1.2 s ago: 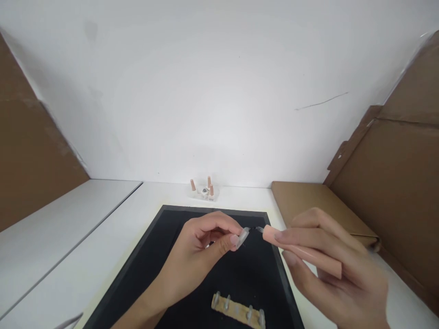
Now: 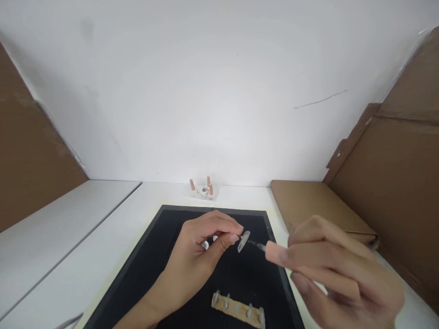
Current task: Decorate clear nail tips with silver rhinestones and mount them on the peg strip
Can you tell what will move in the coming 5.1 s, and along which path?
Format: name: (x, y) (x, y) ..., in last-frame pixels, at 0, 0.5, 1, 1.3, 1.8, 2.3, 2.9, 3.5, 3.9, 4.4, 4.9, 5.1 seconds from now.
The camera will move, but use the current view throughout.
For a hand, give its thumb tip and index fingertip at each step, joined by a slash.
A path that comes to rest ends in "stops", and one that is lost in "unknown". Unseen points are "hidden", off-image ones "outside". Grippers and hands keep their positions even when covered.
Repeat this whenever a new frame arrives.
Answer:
clear nail tip on metal stand: (244, 241) (246, 250) (249, 241) (247, 252) (248, 242) (245, 252) (247, 254) (239, 231) (242, 236) (239, 234) stops
peach-handled gel brush: (309, 271) (301, 259) (301, 277) (301, 259) (300, 275) (304, 254) (301, 263) (307, 257) (294, 257) (297, 255) stops
left hand: (235, 231)/(246, 239) (236, 236)/(251, 247) (237, 230)/(251, 239) (235, 237)/(251, 250) (237, 230)/(250, 240) (234, 236)/(249, 249) (230, 239)/(250, 250) (234, 230)/(241, 237) (245, 233)/(249, 243) (243, 228)/(245, 238) (239, 228)/(244, 237) (239, 228)/(244, 239)
right hand: (292, 261)/(278, 264) (287, 251)/(270, 249) (289, 263)/(268, 265) (286, 252)/(271, 254) (290, 266)/(268, 267) (288, 250)/(277, 248) (290, 254)/(272, 258) (285, 258)/(276, 247) (280, 259)/(266, 248) (283, 251)/(274, 253) stops

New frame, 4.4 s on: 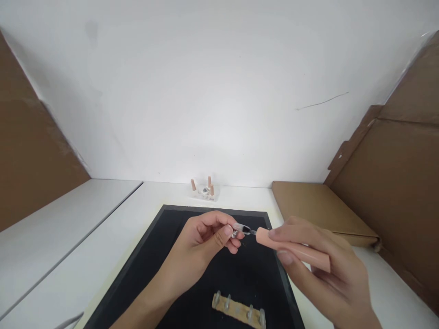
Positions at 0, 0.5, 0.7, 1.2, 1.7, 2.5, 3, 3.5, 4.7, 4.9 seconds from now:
peach-handled gel brush: (292, 249) (293, 250) (294, 250) (296, 254) (293, 253) (295, 252) (295, 253) (295, 256) (294, 259) (300, 265)
left hand: (241, 224)/(243, 234) (238, 224)/(242, 233) (238, 224)/(242, 234) (236, 218)/(240, 226) (239, 220)/(243, 227) (236, 224)/(240, 236) (236, 223)/(239, 235) (234, 222)/(238, 233) (234, 217)/(239, 228) (235, 217)/(239, 227)
right hand: (279, 245)/(270, 246) (282, 245)/(272, 247) (281, 243)/(271, 245) (278, 250)/(265, 241) (280, 246)/(266, 245) (281, 248)/(273, 246) (280, 249)/(270, 247) (280, 253)/(268, 248) (285, 253)/(269, 252) (284, 254)/(269, 253)

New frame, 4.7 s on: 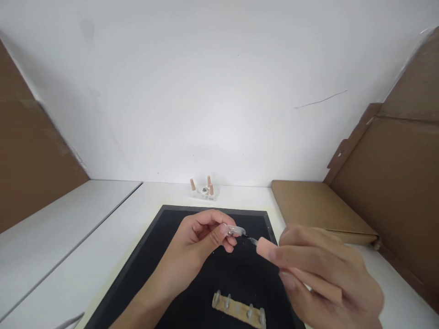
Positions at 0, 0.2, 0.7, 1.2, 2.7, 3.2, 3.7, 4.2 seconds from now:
clear nail tip on metal stand: (236, 231) (237, 231) (233, 228) (242, 237) (241, 230) (242, 231) (229, 228) (218, 222)
peach-handled gel brush: (297, 270) (304, 277) (305, 262) (295, 258) (295, 263) (299, 268) (302, 261) (231, 236)
left hand: (233, 223)/(238, 234) (235, 223)/(238, 233) (230, 227)/(233, 228) (237, 237)/(234, 231) (238, 236)/(232, 231) (237, 235)/(230, 231) (234, 229)/(233, 230) (224, 224)/(223, 228)
right hand: (287, 261)/(271, 263) (286, 263)/(271, 263) (285, 256)/(275, 251) (276, 255)/(270, 250) (281, 256)/(267, 259) (284, 255)/(275, 265) (286, 253)/(277, 257) (225, 239)/(223, 247)

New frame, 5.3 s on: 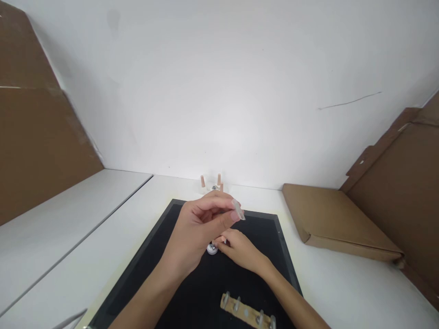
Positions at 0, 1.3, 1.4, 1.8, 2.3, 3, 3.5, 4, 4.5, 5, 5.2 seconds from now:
clear nail tip on metal stand: (238, 210) (276, 243) (278, 243) (278, 246) (280, 247) (280, 251) (279, 254) (281, 257) (281, 255) (238, 213) (237, 213)
peach-handled gel brush: hidden (371, 289) (370, 289) (366, 286) (350, 270) (364, 279) (370, 266) (356, 251) (348, 241) (240, 239) (232, 242)
left hand: (243, 212)/(242, 212) (279, 250)/(281, 251) (280, 252)/(283, 252) (280, 251)/(284, 254) (277, 248)/(286, 252) (272, 250)/(285, 257) (271, 251)/(284, 262) (270, 252)/(284, 264) (266, 247)/(283, 264) (230, 211)/(240, 217) (229, 211)/(240, 217)

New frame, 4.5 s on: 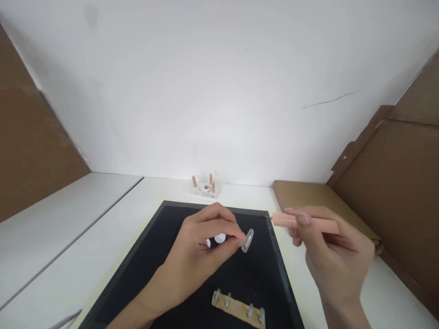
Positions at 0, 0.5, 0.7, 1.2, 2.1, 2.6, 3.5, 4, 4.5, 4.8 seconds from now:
clear nail tip on metal stand: (248, 240) (209, 204) (208, 204) (209, 205) (208, 205) (209, 204) (247, 221) (244, 224) (246, 221) (246, 221)
peach-handled gel brush: (303, 223) (222, 232) (217, 237) (214, 239) (219, 229) (238, 209) (274, 215) (284, 225) (288, 232) (289, 235)
left hand: (236, 235)/(248, 248) (203, 203)/(208, 207) (202, 204)/(208, 208) (203, 205)/(207, 208) (202, 205)/(207, 209) (206, 205)/(208, 210) (250, 228)/(242, 230) stops
right hand: (294, 215)/(290, 222) (212, 235)/(213, 235) (208, 241)/(208, 237) (204, 243)/(205, 236) (212, 227)/(212, 225) (239, 196)/(232, 209) (285, 203)/(266, 210) (285, 223)/(270, 217) (283, 233)/(270, 227) (278, 234)/(269, 230)

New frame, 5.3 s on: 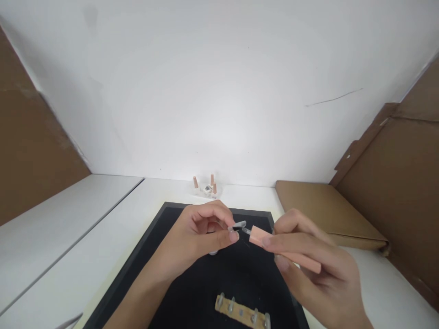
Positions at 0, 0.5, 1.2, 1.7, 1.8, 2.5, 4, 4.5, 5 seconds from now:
clear nail tip on metal stand: (239, 225) (239, 227) (236, 225) (237, 228) (237, 229) (236, 224) (237, 240) (238, 238) (240, 235)
left hand: (240, 233)/(234, 236) (241, 236)/(237, 238) (237, 232)/(233, 235) (239, 235)/(234, 238) (239, 236)/(234, 238) (232, 228)/(234, 230) (232, 237)/(236, 247) (229, 235)/(237, 245) (229, 230)/(238, 240)

